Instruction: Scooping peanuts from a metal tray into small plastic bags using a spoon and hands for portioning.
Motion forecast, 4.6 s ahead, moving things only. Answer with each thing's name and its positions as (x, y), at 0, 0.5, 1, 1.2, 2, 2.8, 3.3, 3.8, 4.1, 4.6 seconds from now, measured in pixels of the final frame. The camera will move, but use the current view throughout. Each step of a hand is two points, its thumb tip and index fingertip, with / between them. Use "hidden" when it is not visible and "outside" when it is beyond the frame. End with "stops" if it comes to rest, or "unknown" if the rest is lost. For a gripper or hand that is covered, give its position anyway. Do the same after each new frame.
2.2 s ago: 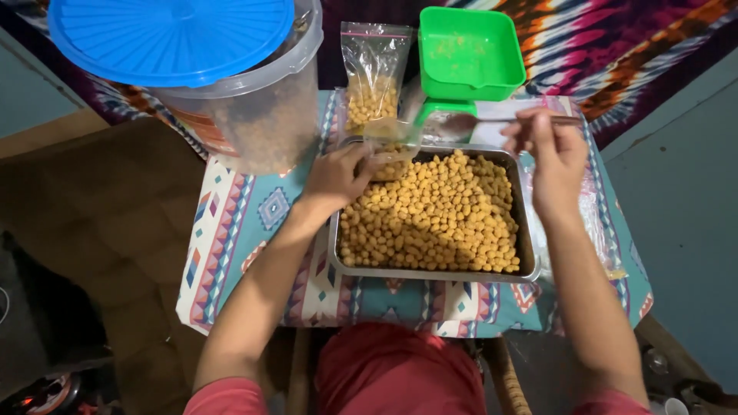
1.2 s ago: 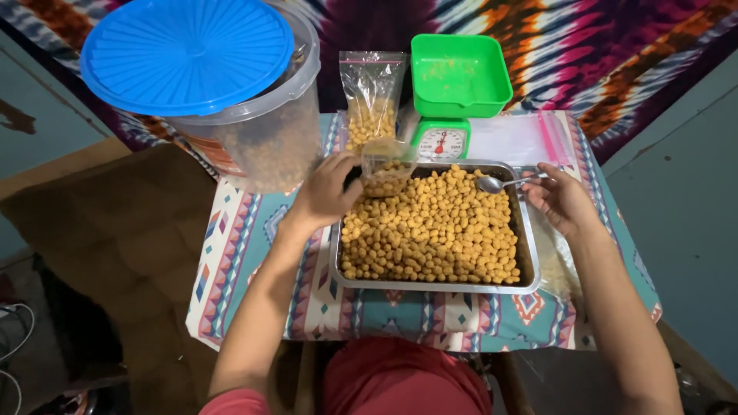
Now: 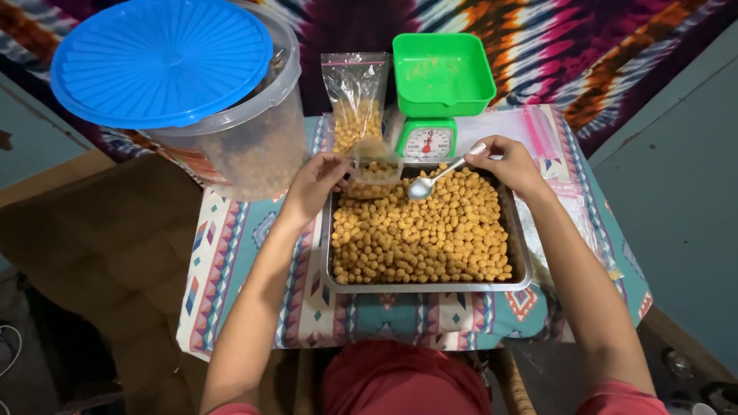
metal spoon: (441, 175) (399, 193) stops
zip bag of peanuts: (372, 172) (372, 171) (375, 181) (376, 182) (376, 187) (372, 181) (376, 182) (376, 181) (378, 182) (373, 172)
left hand: (345, 166)/(345, 161) (346, 166)/(347, 160) (354, 172)/(354, 161) (358, 178)/(357, 162) (368, 188)/(371, 171) (342, 163)/(340, 155) (364, 179)/(361, 180) (346, 179)/(342, 161) (354, 181)/(360, 165) (345, 161)/(358, 139)
right hand: (466, 161)/(475, 147) (488, 135)/(487, 132) (400, 162)/(394, 161) (397, 171)/(394, 167) (394, 192)/(392, 174) (400, 180)/(403, 166) (411, 174)/(413, 160) (407, 174)/(425, 154) (407, 177)/(414, 153) (398, 181)/(396, 162)

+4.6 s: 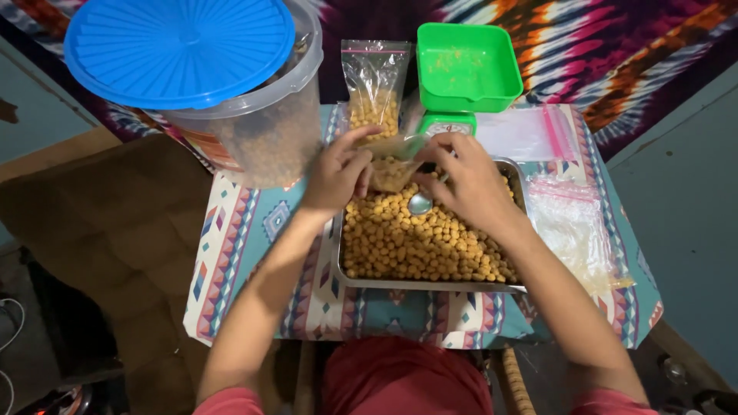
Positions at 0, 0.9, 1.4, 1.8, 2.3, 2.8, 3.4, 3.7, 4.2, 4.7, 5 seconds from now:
zip bag of peanuts: (392, 165) (395, 129) (397, 131) (415, 155) (409, 160) (426, 163) (422, 168) (415, 167) (398, 164) (388, 167) (394, 164)
left hand: (364, 152)/(378, 130) (376, 130)/(347, 63) (411, 184)/(419, 149) (372, 131)/(382, 125) (381, 136)/(377, 125) (392, 141)/(386, 129) (395, 140)/(388, 131) (394, 140)/(387, 131) (381, 134)/(377, 128) stops
right hand: (416, 176)/(417, 156) (434, 81)/(440, 90) (445, 71)/(446, 78) (440, 114)/(439, 113) (450, 123)/(447, 117) (461, 124)/(461, 116) (466, 135)/(474, 111) (459, 139)/(468, 115) (444, 149)/(450, 118) (438, 153)/(438, 144) (442, 140)/(442, 137)

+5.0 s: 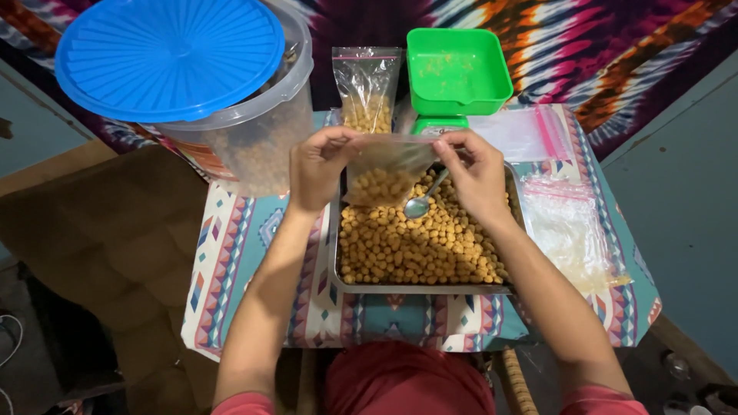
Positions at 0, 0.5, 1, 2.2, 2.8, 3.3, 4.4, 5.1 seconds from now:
left hand: (369, 140)/(363, 135) (368, 141)/(362, 134) (375, 153)/(368, 137) (384, 162)/(381, 153) (385, 162)/(384, 155) (385, 159)/(383, 153) (391, 167)/(384, 159) (390, 170)/(385, 161)
right hand: (433, 145)/(434, 141) (428, 157)/(431, 150) (435, 160)/(436, 154) (420, 171)/(424, 162) (422, 168)/(426, 162) (422, 167)/(426, 160) (418, 169)/(418, 157) (403, 169)/(402, 164)

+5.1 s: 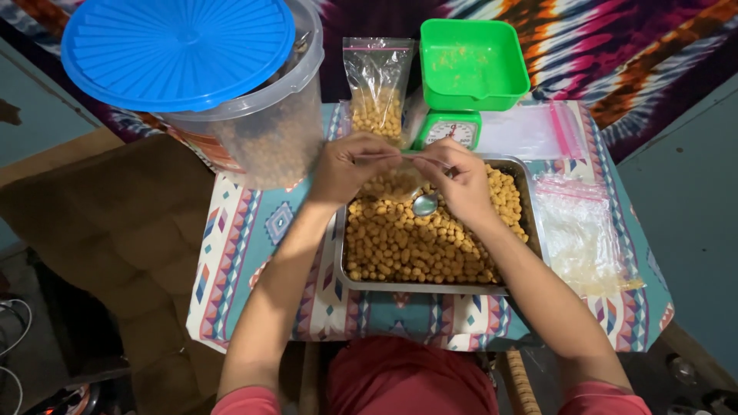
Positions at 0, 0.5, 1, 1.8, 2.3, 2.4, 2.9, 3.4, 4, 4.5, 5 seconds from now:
zip bag of peanuts: (393, 175) (394, 175) (393, 179) (390, 172) (385, 138) (387, 133) (378, 87) (378, 100) (383, 98) (378, 97) (376, 98)
left hand: (400, 165)/(395, 156) (398, 160)/(395, 154) (404, 165)/(401, 161) (385, 151)/(393, 143) (404, 188)/(396, 141) (399, 179)/(394, 140) (381, 119)/(361, 87) (382, 131)/(372, 112) (405, 135)/(373, 97) (391, 126)/(362, 95) (383, 121)/(372, 92)
right hand: (413, 164)/(412, 158) (412, 165)/(413, 156) (408, 169)/(409, 159) (409, 158)/(411, 153) (400, 107)/(400, 101) (412, 96)/(408, 89) (563, 157)/(584, 134) (576, 189)/(581, 178) (541, 196)/(548, 179) (545, 194)/(546, 181) (542, 195)/(540, 186)

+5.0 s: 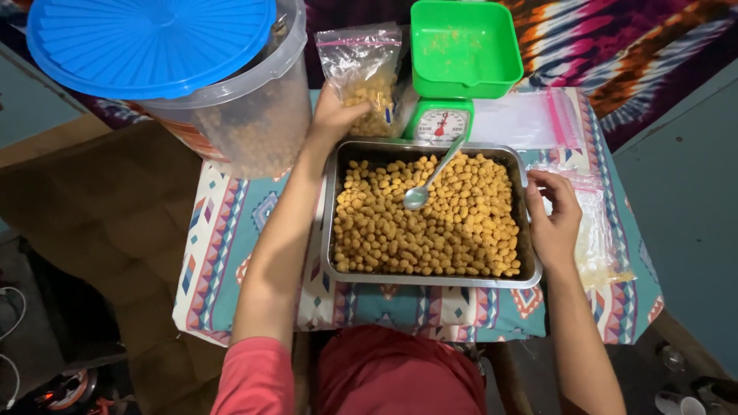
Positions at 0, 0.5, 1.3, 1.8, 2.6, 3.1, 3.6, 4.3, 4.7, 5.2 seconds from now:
left hand: (371, 106)/(359, 77) (372, 61)/(332, 58) (363, 47)/(367, 46) (377, 53)/(376, 48) (347, 36)/(344, 37) (387, 119)/(347, 65) (379, 118)/(334, 71) (384, 140)/(369, 123) (411, 163)/(415, 142) (386, 161)/(399, 156)
right hand: (531, 184)/(530, 174) (532, 184)/(530, 173) (532, 185)/(529, 176) (532, 186)/(530, 176) (532, 186)/(530, 176) (516, 193)/(529, 168) (516, 216)/(529, 173) (551, 234)/(563, 214) (565, 222)/(590, 204) (610, 203)/(635, 180)

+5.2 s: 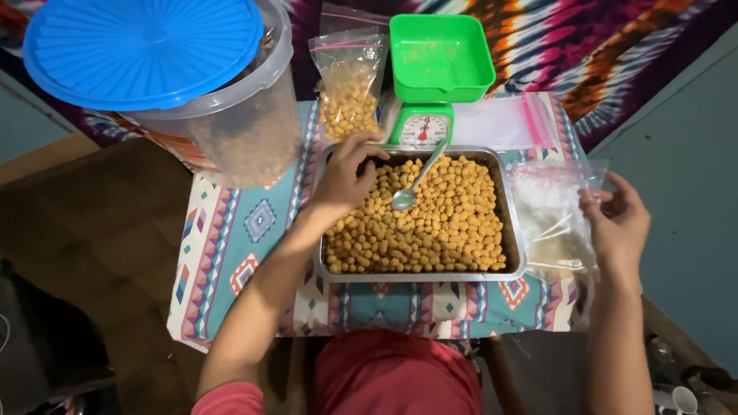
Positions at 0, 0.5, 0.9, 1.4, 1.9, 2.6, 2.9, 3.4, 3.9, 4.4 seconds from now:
empty clear zip bag: (559, 216) (585, 127) (400, 147) (395, 169) (388, 176) (372, 156) (375, 161) (377, 155) (393, 141) (386, 159)
left hand: (373, 162)/(386, 157) (385, 161)/(384, 146) (346, 140)/(383, 152) (383, 160)/(382, 159) (414, 187)/(402, 182) (394, 173)/(355, 155) (375, 157)/(356, 122) (358, 148)/(367, 177) (386, 165)/(373, 175) (383, 157)/(366, 127)
right hand: (584, 193)/(606, 172) (608, 152)/(615, 151) (413, 177)/(417, 182) (391, 212)/(399, 174) (397, 208)/(412, 174) (407, 186)/(409, 182) (401, 186)/(403, 182) (433, 161)/(432, 165) (458, 150)/(456, 153) (417, 170)/(418, 168)

